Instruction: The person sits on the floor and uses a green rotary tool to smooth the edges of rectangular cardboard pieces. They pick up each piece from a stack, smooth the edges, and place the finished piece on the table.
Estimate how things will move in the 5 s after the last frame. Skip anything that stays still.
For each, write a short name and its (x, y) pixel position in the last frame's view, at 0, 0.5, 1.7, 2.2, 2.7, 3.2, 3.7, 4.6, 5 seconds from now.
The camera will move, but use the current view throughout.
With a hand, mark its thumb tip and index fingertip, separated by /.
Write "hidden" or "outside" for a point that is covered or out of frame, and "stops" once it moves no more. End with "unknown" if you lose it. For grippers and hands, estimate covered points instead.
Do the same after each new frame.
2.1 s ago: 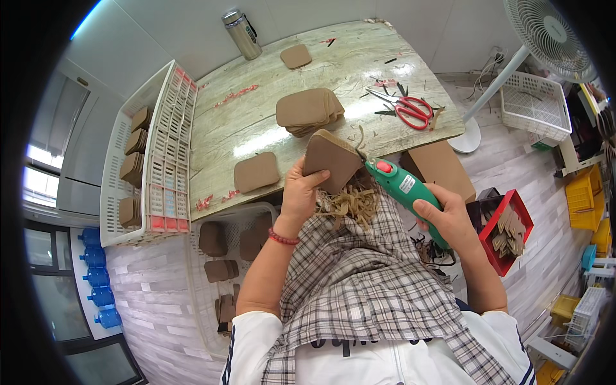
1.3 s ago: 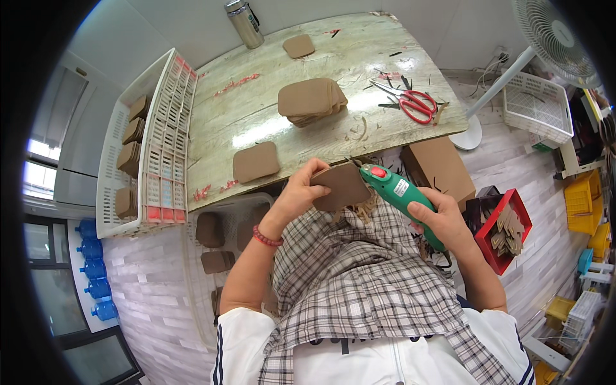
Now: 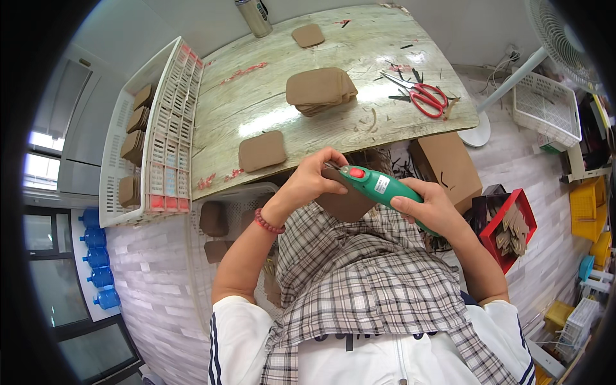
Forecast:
green electric cutting tool: (385, 190) (390, 190) (399, 184) (404, 185) (406, 172) (403, 172) (410, 159) (412, 188) (409, 186)
brown cardboard piece: (345, 200) (318, 180) (262, 148) stops
brown cardboard piece: (315, 86) (315, 86) (315, 86) (305, 88) (318, 112) (331, 119) (354, 135) (348, 166) (351, 179)
left hand: (343, 188)/(345, 165) (317, 168)/(313, 160) (302, 93)/(298, 68) (297, 98)/(283, 91) (327, 126)/(313, 114) (339, 133)/(326, 120) (363, 151)/(352, 133) (340, 179)/(344, 156) (340, 185)/(343, 171)
right hand: (393, 202)/(390, 192) (398, 204)/(396, 195) (405, 195)/(402, 194) (408, 195)/(406, 194) (409, 185)/(406, 178) (406, 185)/(402, 180) (413, 171)/(408, 169) (418, 203)/(418, 191) (416, 198)/(411, 193)

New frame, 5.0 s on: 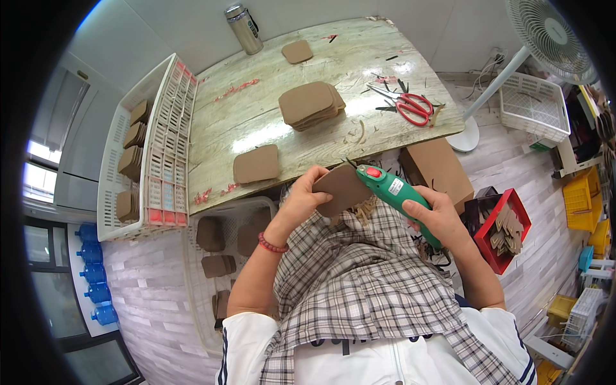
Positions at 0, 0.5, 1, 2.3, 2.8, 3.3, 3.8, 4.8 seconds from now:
green electric cutting tool: (398, 193) (395, 200) (388, 207) (392, 192) (396, 196) (400, 194) (407, 195) (407, 188)
brown cardboard piece: (342, 190) (316, 190) (323, 198) (257, 163) stops
brown cardboard piece: (306, 100) (306, 100) (306, 100) (306, 100) (309, 100) (316, 97) (334, 106) (343, 81)
stack of brown cardboard pieces: (312, 106) (312, 106) (312, 106) (312, 106) (314, 107) (320, 104) (341, 117) (337, 114)
left hand: (332, 196)/(334, 182) (308, 180)/(303, 172) (319, 192)/(316, 182) (252, 145)/(237, 129) (298, 107)/(292, 89) (314, 88)/(301, 81) (333, 111)/(350, 85) (319, 110)/(308, 110)
right hand: (405, 203)/(400, 199) (404, 210)/(400, 208) (398, 217)/(393, 212) (398, 202)/(395, 202) (402, 206)/(400, 205) (404, 205)/(401, 201) (412, 205)/(409, 204) (412, 199)/(408, 194)

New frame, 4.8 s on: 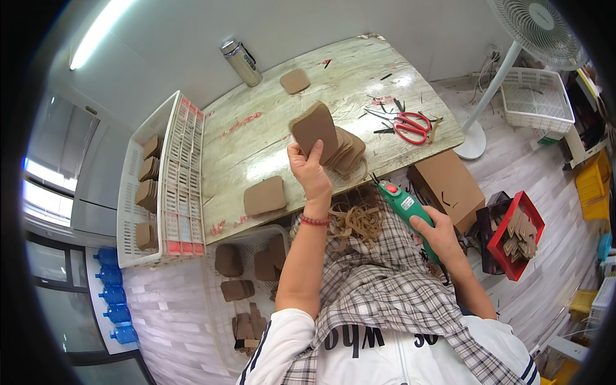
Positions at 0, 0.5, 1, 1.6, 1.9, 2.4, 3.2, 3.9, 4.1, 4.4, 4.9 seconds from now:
green electric cutting tool: (408, 209) (393, 201) (395, 200) (403, 194) (411, 208) (403, 220) (394, 228) (399, 229) (397, 229) (393, 230) (380, 226)
brown cardboard piece: (315, 133) (302, 156) (315, 165) (336, 185) (331, 190) (338, 211) (320, 227) (319, 226) (321, 227) (325, 231) (328, 230)
left hand: (317, 142)/(307, 142) (310, 163)/(300, 151) (326, 172)/(316, 158) (349, 189)/(339, 171) (334, 195)/(329, 174) (336, 217)/(339, 193) (317, 219)/(312, 212) (314, 219)/(313, 209) (316, 220)/(315, 211) (321, 222)/(322, 212) (325, 224)/(320, 182)
right hand: (413, 220)/(411, 215) (396, 214)/(395, 207) (398, 214)/(396, 206) (411, 206)/(406, 205) (419, 219)/(415, 215) (411, 236)/(411, 220) (401, 238)/(399, 236) (407, 239)/(405, 231) (407, 240)/(404, 231) (401, 242)/(400, 230) (388, 238)/(387, 228)

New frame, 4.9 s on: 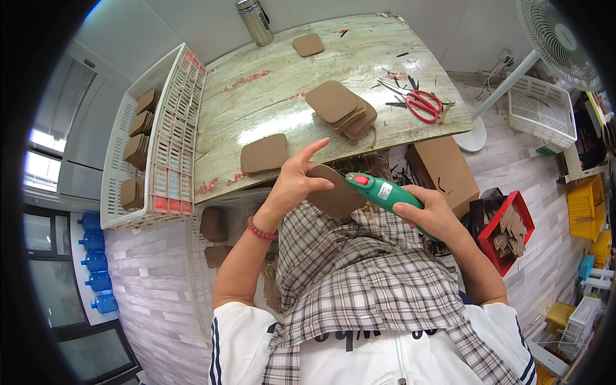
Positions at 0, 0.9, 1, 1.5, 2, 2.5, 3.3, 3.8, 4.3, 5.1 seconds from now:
green electric cutting tool: (388, 195) (407, 191) (409, 193) (406, 193) (414, 193) (412, 192) (396, 170) (408, 161) (426, 161) (414, 180)
brown cardboard piece: (335, 193) (264, 148) stops
brown cardboard piece: (331, 100) (331, 100) (331, 100) (334, 97) (342, 96) (343, 96) (312, 105) (344, 117) (359, 135) (360, 166)
left hand: (330, 187)/(328, 143) (320, 110)/(349, 80) (329, 115)/(355, 85) (336, 108)/(311, 109) (344, 106)/(316, 97) (342, 106)/(320, 101) (313, 118)/(304, 107) (348, 129)/(337, 114) (359, 144)/(352, 125) (354, 173)/(358, 153)
right hand: (396, 208)/(393, 199) (414, 202)/(410, 198) (414, 204)/(412, 199) (412, 206)/(409, 200) (418, 204)/(415, 198) (417, 203)/(413, 200) (400, 183)/(396, 179) (412, 174)/(406, 169) (435, 172)/(426, 173) (421, 193)/(417, 188)

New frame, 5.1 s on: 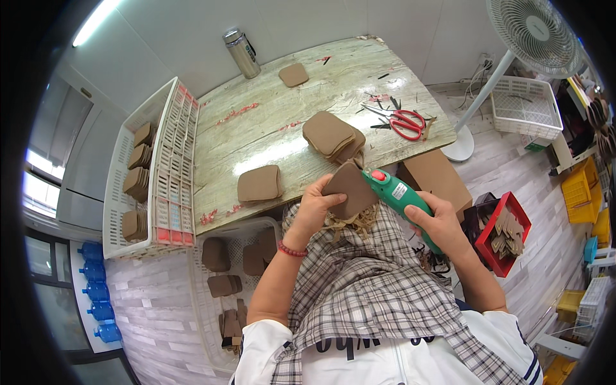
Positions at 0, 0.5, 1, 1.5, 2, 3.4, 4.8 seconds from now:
green electric cutting tool: (400, 197) (401, 200) (399, 209) (390, 209) (375, 205) (402, 212) (395, 195)
brown cardboard piece: (348, 190) (329, 187) (328, 198) (338, 212) (297, 202) (261, 183) (261, 183)
left hand: (344, 197)/(346, 177) (322, 184)/(315, 176) (319, 188)/(319, 180) (334, 204)/(335, 190) (286, 195)/(278, 156) (324, 140)/(308, 127) (317, 152)/(310, 142)
right hand: (407, 209)/(404, 205) (409, 208)/(404, 211) (408, 218)/(405, 217) (398, 220)/(397, 218) (383, 213)/(380, 215) (408, 221)/(404, 218) (399, 206)/(396, 201)

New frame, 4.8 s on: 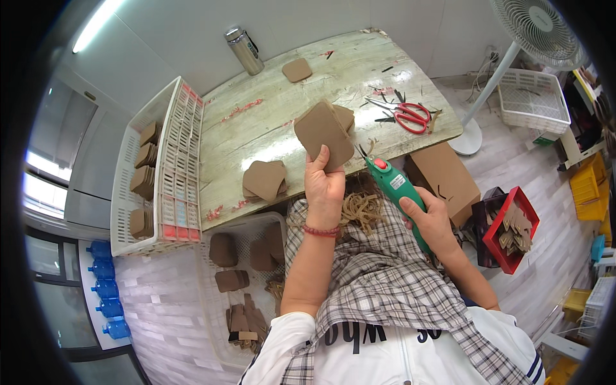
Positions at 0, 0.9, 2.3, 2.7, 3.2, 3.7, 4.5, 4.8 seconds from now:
green electric cutting tool: (398, 190) (405, 181) (409, 208) (404, 204) (396, 212) (389, 214) (388, 192) (402, 193)
brown cardboard piece: (323, 136) (350, 151) (353, 196) (348, 205) (322, 209) (334, 218) (260, 180) (262, 179)
left hand: (320, 147)/(313, 137) (351, 162)/(342, 146) (344, 203)/(347, 185) (340, 208)/(338, 192) (315, 201)/(311, 193) (329, 211)/(329, 200) (255, 173)/(250, 157) (313, 136)/(293, 122)
right hand: (402, 201)/(400, 195) (410, 190)/(406, 192) (414, 219)/(413, 214) (411, 214)/(408, 212) (405, 218)/(403, 220) (398, 222)/(396, 221) (397, 198)/(395, 202) (408, 202)/(406, 200)

